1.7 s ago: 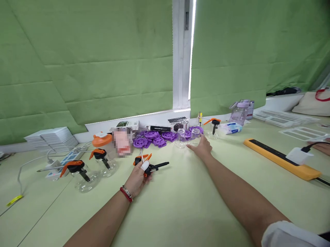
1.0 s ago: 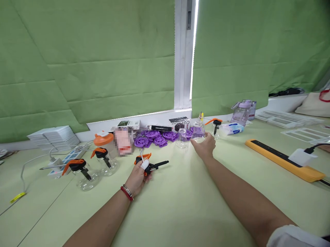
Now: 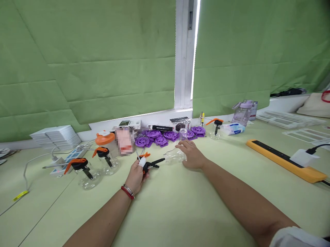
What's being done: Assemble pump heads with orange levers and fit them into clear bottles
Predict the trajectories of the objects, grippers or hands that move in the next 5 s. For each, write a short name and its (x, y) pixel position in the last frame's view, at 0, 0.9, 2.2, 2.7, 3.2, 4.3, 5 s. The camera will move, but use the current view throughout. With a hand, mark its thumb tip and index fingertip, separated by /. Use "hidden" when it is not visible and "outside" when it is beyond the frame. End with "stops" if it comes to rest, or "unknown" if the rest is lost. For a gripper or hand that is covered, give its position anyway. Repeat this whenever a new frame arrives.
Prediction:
clear plastic bottle: (175, 156) (166, 167) (165, 171) (167, 170) (165, 169) (162, 167) (163, 167)
left hand: (146, 158)/(148, 162) (150, 160)/(154, 165) (147, 158)/(153, 164) (149, 159)/(153, 163) (146, 158)/(150, 164) stops
right hand: (185, 160)/(175, 148) (175, 174)/(165, 157) (169, 183)/(164, 162) (171, 153)/(167, 156) (171, 154)/(166, 165) (169, 157)/(165, 166) (171, 156)/(165, 163)

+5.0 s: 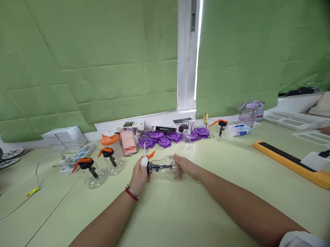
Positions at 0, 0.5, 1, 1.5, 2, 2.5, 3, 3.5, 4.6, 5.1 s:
black pump head with orange lever: (151, 167) (148, 167) (148, 168) (150, 168) (143, 163) (126, 161) hidden hidden (108, 169) (108, 169)
clear plastic bottle: (166, 167) (164, 167) (163, 168) (165, 168) (157, 176) (131, 179) (139, 181) (127, 189) (116, 184) (116, 184)
black pump head with orange lever: (144, 161) (144, 161) (144, 161) (144, 161) (144, 161) (144, 161) (144, 161) (154, 165) (154, 166) (159, 158)
left hand: (147, 157)/(151, 164) (145, 156)/(150, 164) (146, 156)/(154, 164) (145, 157)/(152, 164) (148, 162)/(139, 153) (130, 158)/(123, 158) (137, 162)/(140, 157) (124, 161)/(125, 162) (161, 168)/(156, 161) (162, 159)/(160, 156)
right hand: (174, 156)/(168, 164) (171, 160)/(167, 158) (168, 178)/(167, 156) (169, 169)/(168, 159) (164, 181)/(162, 162) (166, 181)/(163, 162) (160, 185)/(155, 172) (164, 177)/(166, 176) (179, 149)/(186, 143) (180, 147)/(190, 138)

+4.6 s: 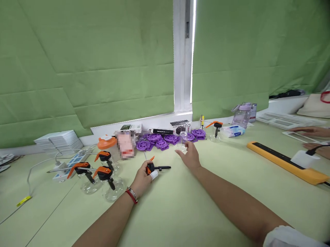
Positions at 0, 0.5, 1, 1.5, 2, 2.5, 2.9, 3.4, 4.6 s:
black pump head with orange lever: (152, 168) (156, 161) (151, 158) (149, 157) (151, 158) stops
clear plastic bottle: (183, 143) (183, 142) (178, 142) (177, 150) (170, 155) (168, 157) stops
left hand: (159, 171)/(154, 163) (159, 161)/(158, 158) (153, 158)/(151, 155) (150, 156)/(149, 154) (152, 158)/(151, 155) (155, 159)/(153, 155) stops
right hand: (176, 151)/(183, 145) (178, 149)/(187, 140) (178, 152)/(183, 141) (187, 156)/(180, 141) (177, 165)/(171, 147) (174, 169)/(168, 149) stops

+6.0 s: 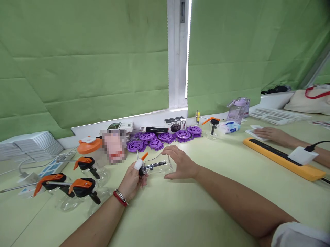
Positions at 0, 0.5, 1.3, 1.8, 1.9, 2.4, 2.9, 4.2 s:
right hand: (165, 179)/(161, 155) (165, 186)/(156, 171) (163, 174)/(161, 156) (166, 154)/(163, 164) (166, 154)/(162, 160) (164, 182)/(154, 165) (162, 178)/(161, 156) (163, 182)/(160, 155)

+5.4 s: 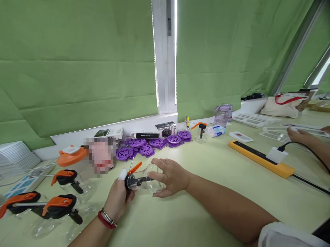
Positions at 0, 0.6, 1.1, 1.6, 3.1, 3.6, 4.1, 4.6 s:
left hand: (129, 171)/(134, 183) (128, 173)/(132, 186) (127, 172)/(130, 183) (127, 172)/(129, 180) (124, 169)/(129, 177) stops
right hand: (155, 198)/(146, 176) (155, 195)/(150, 169) (155, 195)/(151, 167) stops

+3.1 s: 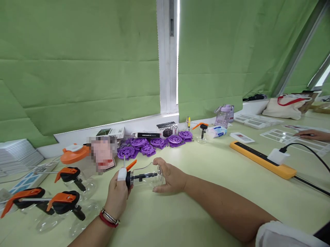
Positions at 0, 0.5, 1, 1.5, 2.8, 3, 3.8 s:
black pump head with orange lever: (129, 178) (130, 179) (130, 179) (130, 179) (131, 179) (131, 178) (143, 173)
clear plastic bottle: (149, 177) (149, 177) (150, 178) (150, 177) (150, 178) (150, 178) (148, 191)
left hand: (126, 167)/(131, 175) (126, 168)/(131, 176) (127, 168)/(132, 176) (127, 169)/(133, 175) (126, 168)/(131, 178) (127, 169)/(131, 176) (149, 184)/(143, 168)
right hand: (155, 193)/(153, 163) (155, 193)/(153, 163) (155, 193)/(153, 163) (155, 193)/(153, 163) (156, 194)/(153, 166) (156, 196)/(152, 166) (147, 213)/(144, 186)

